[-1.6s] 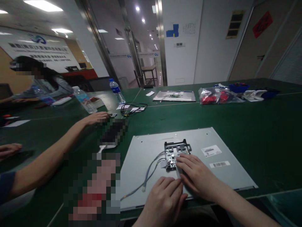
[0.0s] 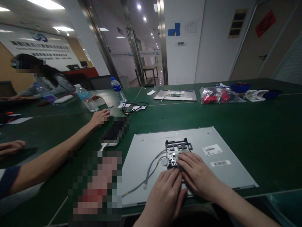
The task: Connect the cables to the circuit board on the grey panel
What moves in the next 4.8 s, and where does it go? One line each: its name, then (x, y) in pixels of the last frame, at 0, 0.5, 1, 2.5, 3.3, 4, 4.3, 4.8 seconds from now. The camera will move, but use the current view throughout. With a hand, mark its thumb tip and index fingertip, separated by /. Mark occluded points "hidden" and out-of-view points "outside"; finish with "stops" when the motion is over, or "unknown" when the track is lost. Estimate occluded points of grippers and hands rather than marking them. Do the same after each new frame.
left hand: (184, 189)/(186, 177) (184, 189)/(187, 176) (184, 189)/(186, 176) (186, 191)/(191, 184) (185, 191)/(189, 181) (186, 190)/(190, 180) (185, 191)/(190, 181) (185, 190)/(189, 183)
right hand: (184, 173)/(176, 162) (185, 171)/(178, 158) (185, 171)/(178, 157) (185, 172)/(178, 157) (185, 172)/(177, 156) (186, 172)/(177, 161) (185, 172)/(177, 159) (186, 172)/(177, 158)

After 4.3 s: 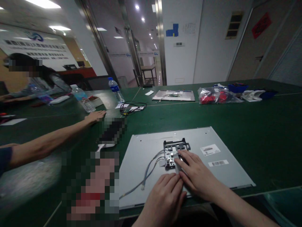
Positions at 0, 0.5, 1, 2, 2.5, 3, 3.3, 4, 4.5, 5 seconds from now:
left hand: (182, 192)/(187, 182) (183, 191)/(187, 184) (182, 191)/(187, 185) (180, 187)/(185, 177) (180, 188)/(184, 174) (181, 189)/(184, 174) (181, 189)/(184, 174) (180, 189)/(184, 176) (181, 189)/(184, 177) (182, 189)/(186, 180)
right hand: (183, 173)/(175, 160) (183, 173)/(175, 159) (183, 174)/(174, 159) (182, 173)/(175, 159) (183, 173)/(175, 158) (183, 172)/(174, 159) (183, 172)/(174, 159) (185, 173)/(178, 169) (183, 172)/(176, 162) (183, 173)/(176, 163)

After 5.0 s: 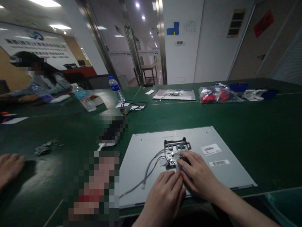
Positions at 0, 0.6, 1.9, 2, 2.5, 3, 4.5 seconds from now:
left hand: (182, 188)/(186, 180) (179, 185)/(185, 178) (170, 181)/(183, 168) (170, 181)/(183, 168) (172, 181)/(183, 169) (178, 181)/(184, 170) (175, 185)/(182, 173)

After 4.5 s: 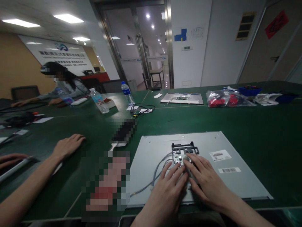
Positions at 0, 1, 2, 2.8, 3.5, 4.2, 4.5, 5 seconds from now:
flat white ribbon cable: (186, 163) (188, 176) stops
grey wire cable: (155, 173) (155, 173) (155, 173) (155, 173) (155, 173) (161, 170) (162, 171) (162, 175)
left hand: (185, 187)/(191, 176) (164, 191)/(166, 187) (159, 220)/(151, 194) (154, 217)/(148, 194) (171, 188)/(169, 175) (169, 190)/(169, 180) (169, 190)/(170, 179) (168, 190)/(171, 178)
right hand: (193, 179)/(184, 162) (210, 181)/(205, 176) (234, 201)/(224, 181) (229, 198)/(220, 181) (222, 189)/(213, 176) (170, 171)/(170, 163) (168, 173)/(168, 164) (165, 173)/(169, 168)

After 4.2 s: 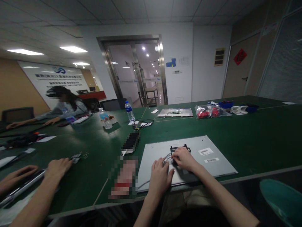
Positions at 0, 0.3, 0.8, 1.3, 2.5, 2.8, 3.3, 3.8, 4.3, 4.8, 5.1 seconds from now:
left hand: (172, 169)/(171, 165) (172, 169)/(172, 163) (171, 169)/(172, 163) (171, 169)/(172, 163) (173, 170)/(176, 161) (173, 169)/(176, 163) (173, 170)/(174, 163) (173, 170)/(175, 163) (172, 169)/(175, 161) (189, 182)/(192, 172) (190, 181)/(193, 174)

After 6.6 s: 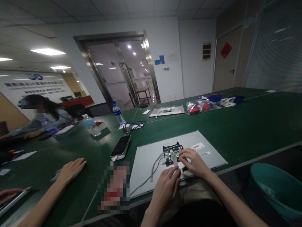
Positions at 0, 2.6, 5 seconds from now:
grey panel with circuit board: (173, 159) hidden (267, 123)
flat white ribbon cable: (175, 161) hidden (269, 124)
grey wire cable: (152, 169) hidden (271, 129)
left hand: (179, 179)/(183, 171) (63, 163)/(80, 168) (83, 162)/(93, 163)

